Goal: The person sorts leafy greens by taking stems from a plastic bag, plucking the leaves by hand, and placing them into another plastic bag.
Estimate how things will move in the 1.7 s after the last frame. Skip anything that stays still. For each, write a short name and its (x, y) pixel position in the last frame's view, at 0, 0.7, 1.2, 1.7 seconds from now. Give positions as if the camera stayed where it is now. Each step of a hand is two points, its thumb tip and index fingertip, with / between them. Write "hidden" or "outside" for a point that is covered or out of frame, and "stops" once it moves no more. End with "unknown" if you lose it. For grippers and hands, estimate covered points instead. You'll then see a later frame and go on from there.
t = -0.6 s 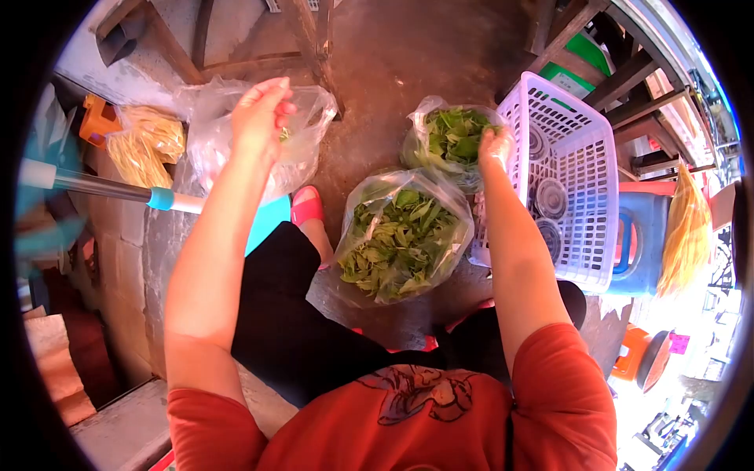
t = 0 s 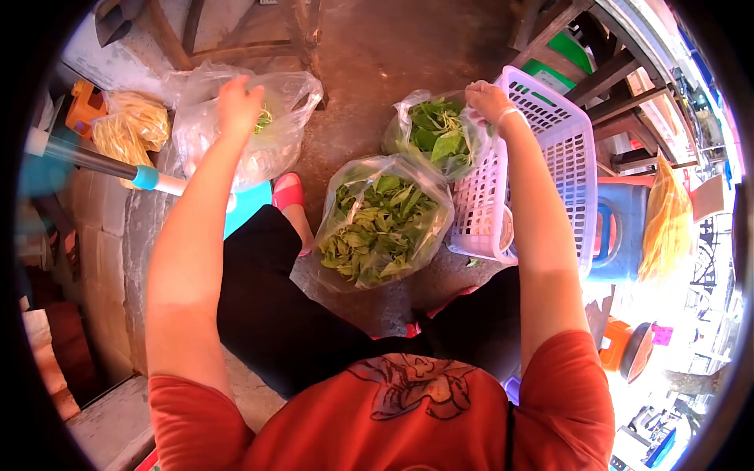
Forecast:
left hand: (255, 86)/(247, 78) (401, 130)/(382, 117) (415, 165)/(415, 159) (371, 262)/(368, 260)
right hand: (466, 94)/(465, 95) (438, 156)/(439, 155) (436, 138)/(437, 133) (434, 269)/(433, 264)

